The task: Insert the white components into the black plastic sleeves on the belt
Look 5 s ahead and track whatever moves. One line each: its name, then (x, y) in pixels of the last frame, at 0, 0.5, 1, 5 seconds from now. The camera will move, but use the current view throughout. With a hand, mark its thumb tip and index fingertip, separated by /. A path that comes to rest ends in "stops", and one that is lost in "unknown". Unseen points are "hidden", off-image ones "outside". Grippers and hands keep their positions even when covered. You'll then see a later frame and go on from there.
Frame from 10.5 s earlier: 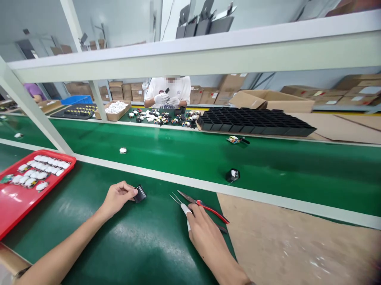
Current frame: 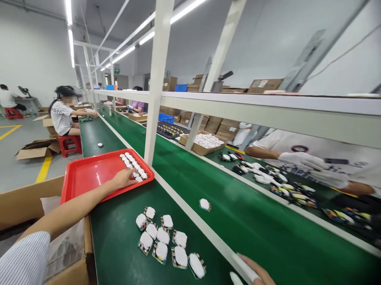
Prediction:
white component on circuit board: (135, 175) (132, 179) (153, 200) hidden
left hand: (137, 181)/(137, 176) (138, 182)/(135, 180) (155, 197)/(156, 186) (8, 241)/(13, 227)

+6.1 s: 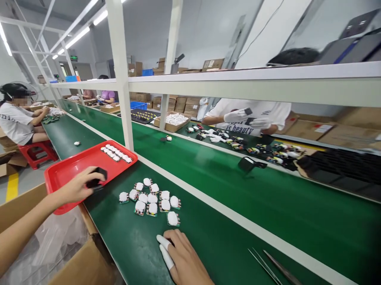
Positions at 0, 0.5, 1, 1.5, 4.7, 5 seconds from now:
cluster of white components: (151, 200) (151, 200) (155, 198) (166, 202) (189, 222) (189, 222)
handful of black plastic sleeves: (97, 177) (134, 177) (132, 166) (134, 177) (139, 183) (139, 183)
handful of black plastic sleeves: hidden hidden hidden hidden (72, 193) (121, 194)
left hand: (94, 186)/(100, 181) (126, 182)/(136, 186) (128, 174)/(134, 172) (129, 182)/(135, 182) (80, 198)/(86, 186) (119, 196)/(127, 186)
right hand: (173, 252)/(161, 246) (175, 259)/(161, 248) (129, 220)/(132, 207) (137, 206)/(141, 195) (125, 198)/(134, 190) (128, 201)/(127, 193)

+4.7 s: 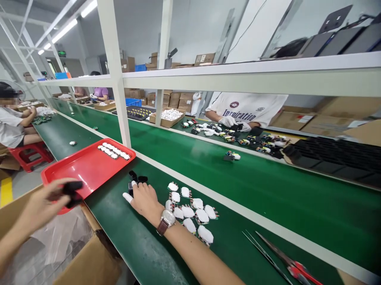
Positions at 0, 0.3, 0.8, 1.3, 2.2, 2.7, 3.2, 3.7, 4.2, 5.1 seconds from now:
cluster of white components: (189, 211) (189, 211) (179, 211) stops
handful of black plastic sleeves: (73, 192) (122, 190) (132, 188) stops
black plastic sleeve: hidden hidden (124, 196) (161, 226) outside outside outside outside stops
white component on circuit board: hidden hidden hidden (215, 212) outside outside outside outside outside outside
left hand: (82, 197)/(87, 184) (120, 192)/(127, 182) (126, 201)/(123, 191) (161, 239)/(158, 241) outside/(226, 265) outside/(224, 262) outside/(232, 282) outside/(239, 280) outside/(241, 283) outside
right hand: (126, 193)/(134, 186) (129, 196)/(128, 189) (183, 195)/(176, 184) (226, 225)/(214, 213) outside/(252, 284) outside outside outside outside outside

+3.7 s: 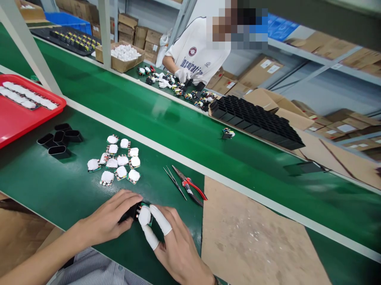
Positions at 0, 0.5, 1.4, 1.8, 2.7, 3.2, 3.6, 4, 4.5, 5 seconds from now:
metal tweezers: (176, 183) (176, 183) (176, 183) (176, 183) (161, 185) (150, 207) (146, 207) (162, 197) (175, 195) (175, 195)
black plastic sleeve: (132, 211) (132, 211) (132, 212) (132, 212) (136, 207) (136, 209) (135, 208) (138, 207) (134, 204) (136, 199)
white component on circuit board: (144, 215) (142, 214) (141, 212) (139, 213) (138, 205) (137, 205) (137, 204) (140, 205) (136, 204) hidden
left hand: (130, 215)/(145, 198) (131, 214)/(145, 199) (132, 215)/(145, 201) (132, 219)/(145, 201) (129, 211)/(137, 213) (130, 213)/(133, 202) (130, 213)/(135, 201) (131, 213)/(139, 203) (129, 212)/(138, 211) (133, 196)/(127, 198)
right hand: (157, 226)/(149, 204) (161, 230)/(143, 213) (159, 226)/(146, 214) (148, 223)/(148, 224) (170, 194)/(163, 186) (168, 218)/(160, 224) (164, 218)/(156, 225) (176, 206)/(167, 200) (148, 216)/(141, 207) (175, 200)/(167, 194)

